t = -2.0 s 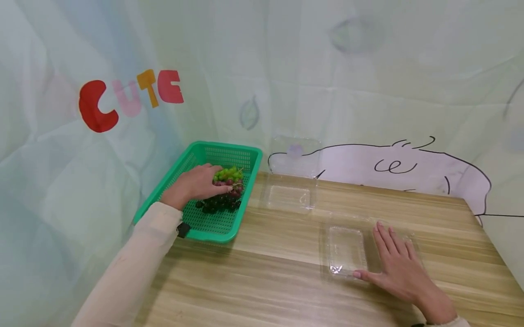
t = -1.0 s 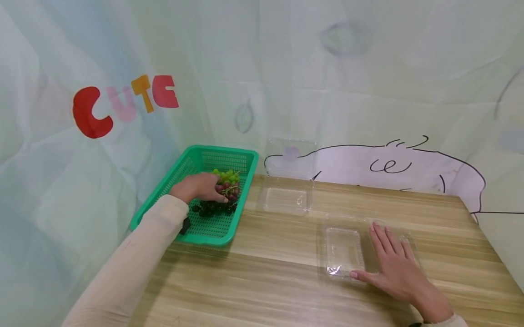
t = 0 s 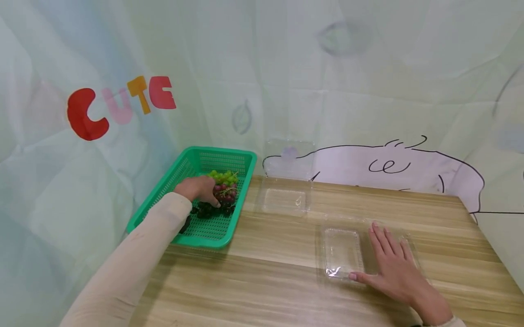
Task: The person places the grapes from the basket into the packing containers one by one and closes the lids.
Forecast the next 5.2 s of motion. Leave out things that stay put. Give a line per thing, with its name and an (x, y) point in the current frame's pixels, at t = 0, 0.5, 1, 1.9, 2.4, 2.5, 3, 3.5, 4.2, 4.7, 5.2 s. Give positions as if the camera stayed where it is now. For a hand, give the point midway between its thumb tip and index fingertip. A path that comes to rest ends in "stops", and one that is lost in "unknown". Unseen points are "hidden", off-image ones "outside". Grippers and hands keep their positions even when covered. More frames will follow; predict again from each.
bunch of black grapes: (213, 209) (213, 209) (213, 209) (218, 207) (219, 207) (219, 207) (217, 206) (215, 202) (214, 196) (214, 193) (214, 191)
left hand: (207, 202) (205, 203) (207, 205) (204, 208) (206, 205) (206, 204) (208, 201) (206, 202) (202, 196) (200, 193) (203, 191)

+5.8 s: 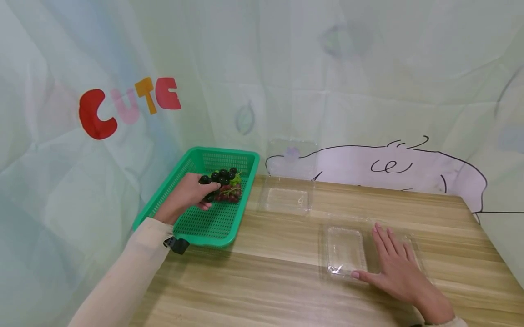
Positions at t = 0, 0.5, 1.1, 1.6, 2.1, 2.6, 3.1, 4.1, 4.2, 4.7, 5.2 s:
bunch of black grapes: (216, 181) (214, 182) (216, 184) (221, 187) (229, 188) (235, 191) (242, 191) (268, 193) (270, 194) (279, 194) (287, 197)
left hand: (203, 179) (198, 179) (201, 182) (206, 185) (216, 188) (228, 194) (235, 196) (261, 201) (262, 200) (270, 202) (277, 203)

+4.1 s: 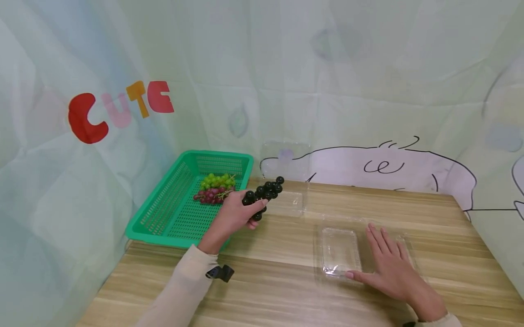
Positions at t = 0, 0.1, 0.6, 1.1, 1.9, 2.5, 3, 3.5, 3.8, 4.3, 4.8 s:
bunch of black grapes: (262, 194) (264, 195) (273, 196) (281, 198) (293, 205) (302, 208) (310, 209) (315, 211) (320, 212) (327, 215) (335, 219)
left hand: (255, 203) (256, 202) (264, 204) (271, 205) (283, 212) (291, 214) (298, 215) (302, 216) (305, 216) (311, 219) (319, 222)

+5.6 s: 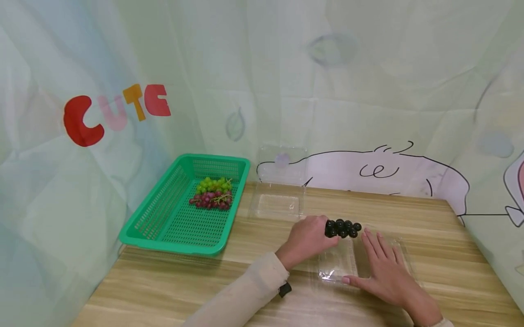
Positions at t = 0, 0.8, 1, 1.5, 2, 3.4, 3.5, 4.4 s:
bunch of black grapes: (339, 229) (342, 234) (343, 235) (345, 237) (346, 241) (350, 249) (350, 250) (354, 253)
left hand: (322, 234) (324, 239) (325, 240) (328, 241) (329, 246) (335, 259) (336, 260) (346, 262)

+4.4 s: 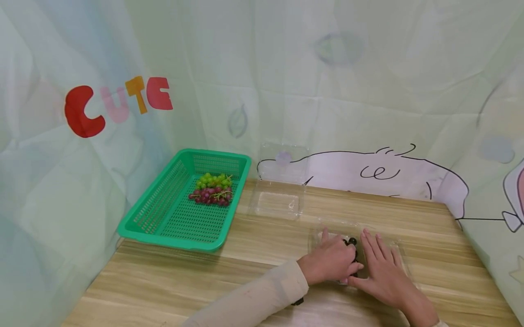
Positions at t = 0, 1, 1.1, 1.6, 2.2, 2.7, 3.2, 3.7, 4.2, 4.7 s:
left hand: (344, 262) (342, 268) (342, 269) (342, 269) (342, 261) (338, 254) (331, 248) (320, 239) (305, 229) (295, 221)

